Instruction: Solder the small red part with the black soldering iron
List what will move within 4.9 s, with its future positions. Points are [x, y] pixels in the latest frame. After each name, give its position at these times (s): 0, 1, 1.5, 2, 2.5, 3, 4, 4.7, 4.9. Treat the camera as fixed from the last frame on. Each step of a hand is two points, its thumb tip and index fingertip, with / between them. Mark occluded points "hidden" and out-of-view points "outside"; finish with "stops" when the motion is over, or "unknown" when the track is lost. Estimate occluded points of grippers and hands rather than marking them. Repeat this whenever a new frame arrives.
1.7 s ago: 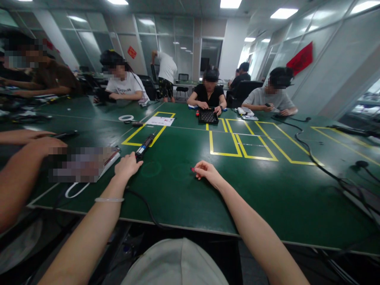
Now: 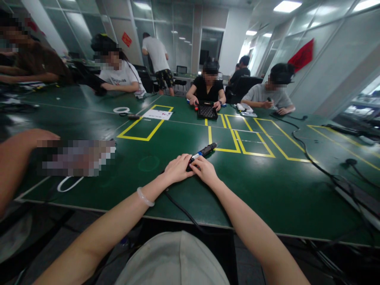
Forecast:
black soldering iron: [197, 156] [158, 147] [141, 144] [141, 144] [140, 145] [140, 145] [151, 146] [193, 156] [193, 156]
small red part: hidden hidden hidden hidden [182, 162] [194, 164] [191, 163] [191, 165] [188, 165]
left hand: [193, 171]/[194, 159] [156, 156]/[151, 150] [141, 153]/[134, 147] [139, 152]/[135, 152] [188, 154]/[193, 153] [194, 160]/[194, 160] [153, 157]/[146, 150] [190, 170]/[189, 160] [190, 171]/[189, 159]
right hand: [191, 166]/[190, 168] [196, 163]/[194, 163] [196, 163]/[194, 162] [196, 163]/[194, 162] [195, 161]/[193, 163] [196, 161]/[196, 162] [192, 166]/[194, 163] [193, 169]/[193, 168] [192, 170]/[191, 169]

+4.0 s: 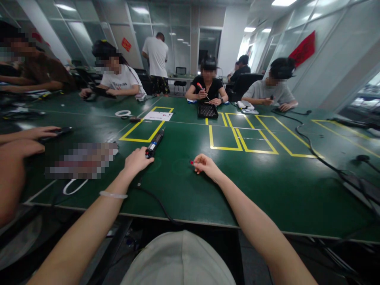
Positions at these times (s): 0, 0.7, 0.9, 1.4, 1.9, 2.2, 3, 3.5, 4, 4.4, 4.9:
black soldering iron: [152, 146] [194, 155] [193, 155] [194, 156] [186, 153] [160, 147] [141, 145] stops
small red part: [192, 162] [192, 164] [190, 164] hidden hidden hidden [139, 150] [186, 163] [194, 162] stops
left hand: [154, 158]/[147, 151] [191, 169]/[190, 159] [192, 170]/[190, 159] [194, 166]/[190, 160] [184, 165]/[179, 157] [161, 157]/[155, 151] [141, 153]/[138, 151] [189, 156]/[193, 152] [191, 155]/[194, 160] [194, 164]/[193, 161] [194, 165]/[192, 161]

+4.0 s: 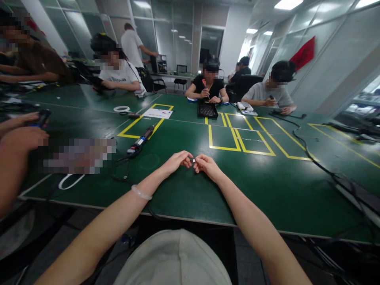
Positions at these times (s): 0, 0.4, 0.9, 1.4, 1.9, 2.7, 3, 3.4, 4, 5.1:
black soldering iron: [140, 142] [140, 142] [140, 142] [142, 141] [149, 143] [193, 154] [193, 154] [193, 154] [193, 153] [143, 140]
left hand: [190, 153]/[193, 159] [194, 162]/[192, 159] [193, 163]/[191, 160] [147, 146]/[140, 139] [151, 154]/[144, 146] [187, 168]/[189, 155] [187, 168]/[189, 155] [187, 169]/[189, 155] [187, 165]/[188, 154] [142, 151]/[137, 144]
right hand: [195, 158]/[195, 161] [195, 159]/[195, 159] [193, 164]/[194, 159] [195, 163]/[196, 160] [193, 165]/[195, 161] [191, 168]/[191, 167] [189, 168]/[189, 167] [190, 167]/[188, 167] [195, 161]/[193, 162] [195, 163]/[194, 165]

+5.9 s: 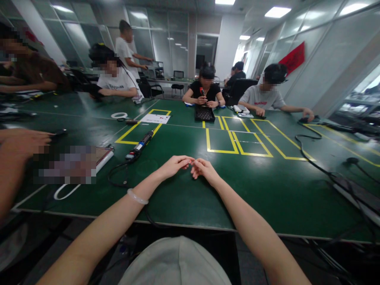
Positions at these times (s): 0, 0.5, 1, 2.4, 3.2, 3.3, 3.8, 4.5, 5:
black soldering iron: [139, 147] [139, 147] [139, 147] [194, 158] [181, 154] [173, 151] [143, 147] stops
left hand: [191, 161]/[195, 161] [192, 167]/[191, 165] [139, 158]/[133, 155] [190, 173]/[189, 160] [178, 164]/[174, 157] [170, 161]/[165, 156] [143, 155]/[136, 151] [144, 151]/[143, 150] [194, 163]/[197, 158]
right hand: [194, 161]/[192, 166] [191, 165]/[193, 164] [192, 166]/[193, 163] [190, 170]/[189, 170] [195, 165]/[193, 165] [195, 165]/[193, 166] [195, 167]/[192, 168] [194, 167]/[192, 168] [193, 162]/[192, 167]

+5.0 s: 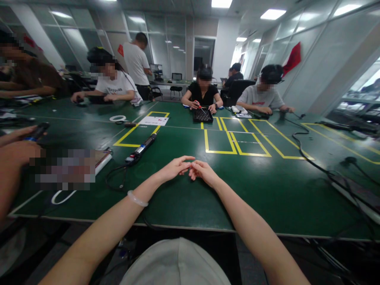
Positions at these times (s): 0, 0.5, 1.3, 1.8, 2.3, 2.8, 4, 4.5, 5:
black soldering iron: [141, 149] [141, 149] [141, 149] [172, 153] [190, 160] [189, 159] [189, 159] [167, 154] [133, 150]
left hand: [192, 164]/[195, 159] [190, 167]/[188, 166] [142, 160]/[137, 154] [170, 165]/[168, 156] [184, 175]/[186, 160] [184, 175]/[186, 160] [186, 172]/[186, 161] [164, 165]/[162, 155] [134, 158]/[128, 155]
right hand: [192, 163]/[191, 168] [191, 166]/[191, 165] [189, 167]/[192, 167] [189, 168]/[192, 167] [188, 174]/[187, 173] [186, 175]/[185, 173] [189, 170]/[185, 170] stops

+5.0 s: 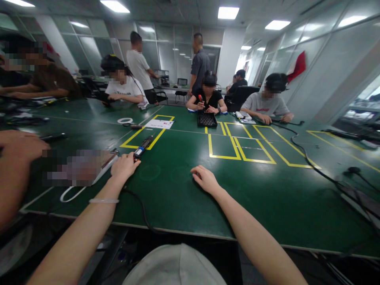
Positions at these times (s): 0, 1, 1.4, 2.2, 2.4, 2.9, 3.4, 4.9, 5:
black soldering iron: [140, 152] [139, 152] [139, 152] [140, 151] [139, 151] [160, 154] [192, 164] [176, 160] [168, 157]
left hand: [140, 160]/[134, 156] [190, 170]/[191, 168] [195, 176]/[193, 175] [141, 159]/[134, 155] [139, 160]/[134, 156] [159, 165]/[157, 155] [186, 176]/[189, 162] [172, 170]/[172, 157] [164, 166]/[164, 155]

